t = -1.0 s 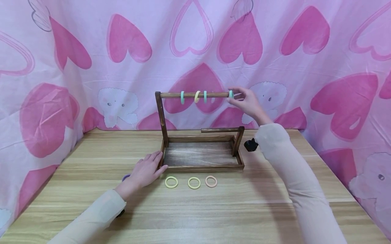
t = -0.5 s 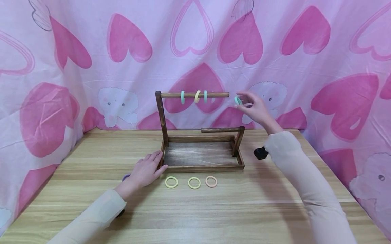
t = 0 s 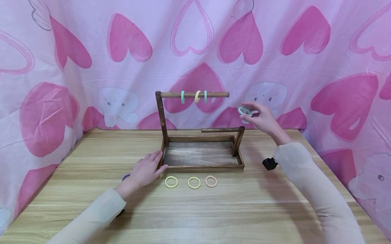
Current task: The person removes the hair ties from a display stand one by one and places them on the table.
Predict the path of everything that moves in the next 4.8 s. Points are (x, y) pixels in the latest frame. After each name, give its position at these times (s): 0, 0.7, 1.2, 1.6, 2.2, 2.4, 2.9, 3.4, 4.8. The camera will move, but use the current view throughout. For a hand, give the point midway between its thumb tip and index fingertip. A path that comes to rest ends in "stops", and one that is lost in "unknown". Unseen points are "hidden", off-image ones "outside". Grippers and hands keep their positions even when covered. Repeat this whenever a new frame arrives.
green hair tie: (245, 112) (243, 124) (241, 133) (237, 144) (233, 160) (231, 165) (228, 176) (228, 179) (226, 181)
right hand: (243, 109) (240, 124) (238, 134) (235, 145) (231, 162) (229, 167) (227, 178) (225, 183) (228, 171)

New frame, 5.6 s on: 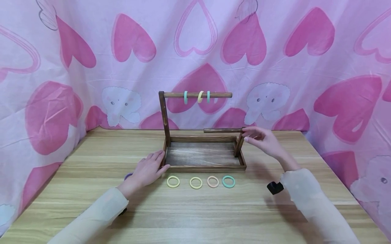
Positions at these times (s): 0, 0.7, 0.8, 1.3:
right hand: (246, 135) (246, 110) (245, 107) (238, 96)

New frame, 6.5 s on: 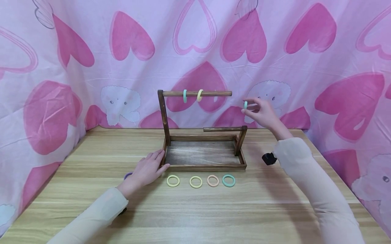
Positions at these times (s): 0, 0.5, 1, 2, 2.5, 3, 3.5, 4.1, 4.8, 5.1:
green hair tie: (246, 106) (246, 115) (248, 124) (250, 141) (251, 151) (252, 161) (249, 169) (249, 178) (247, 180) (247, 181)
right hand: (243, 105) (245, 115) (248, 123) (249, 141) (250, 151) (250, 162) (249, 171) (248, 180) (245, 182) (247, 178)

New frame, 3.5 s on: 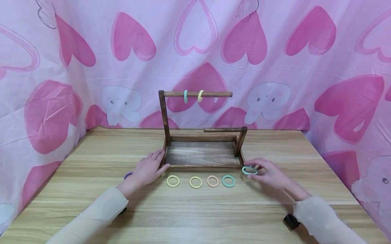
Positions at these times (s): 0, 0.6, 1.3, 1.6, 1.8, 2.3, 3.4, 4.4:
green hair tie: (249, 170) (248, 179) (247, 181) stops
right hand: (249, 172) (248, 181) (245, 183) (247, 179) (249, 171) (257, 147) (251, 113) (234, 91)

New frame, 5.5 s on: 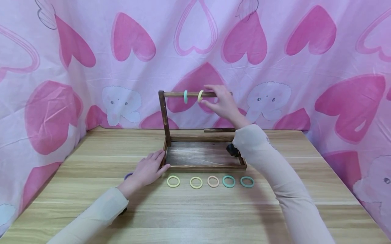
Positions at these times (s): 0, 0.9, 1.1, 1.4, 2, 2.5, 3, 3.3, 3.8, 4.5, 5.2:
yellow hair tie: (200, 96) (200, 96) (200, 96) (203, 96) (215, 95) (224, 94) (231, 95) (235, 97) (242, 102) (249, 108) (251, 113)
right hand: (203, 94) (197, 94) (198, 94) (201, 95) (213, 94) (221, 93) (229, 94) (233, 94) (240, 100) (247, 106) (250, 112)

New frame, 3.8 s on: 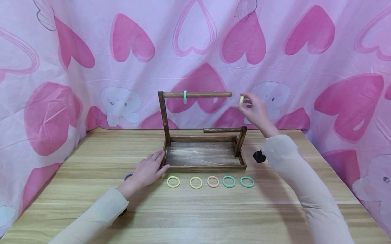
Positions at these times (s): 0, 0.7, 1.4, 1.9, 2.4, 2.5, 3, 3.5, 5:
yellow hair tie: (241, 102) (248, 108) (250, 113) (253, 118) (257, 125) (258, 127) (260, 135) (264, 146) (263, 176)
right hand: (239, 99) (246, 106) (249, 112) (253, 118) (258, 125) (258, 126) (261, 135) (264, 146) (263, 177)

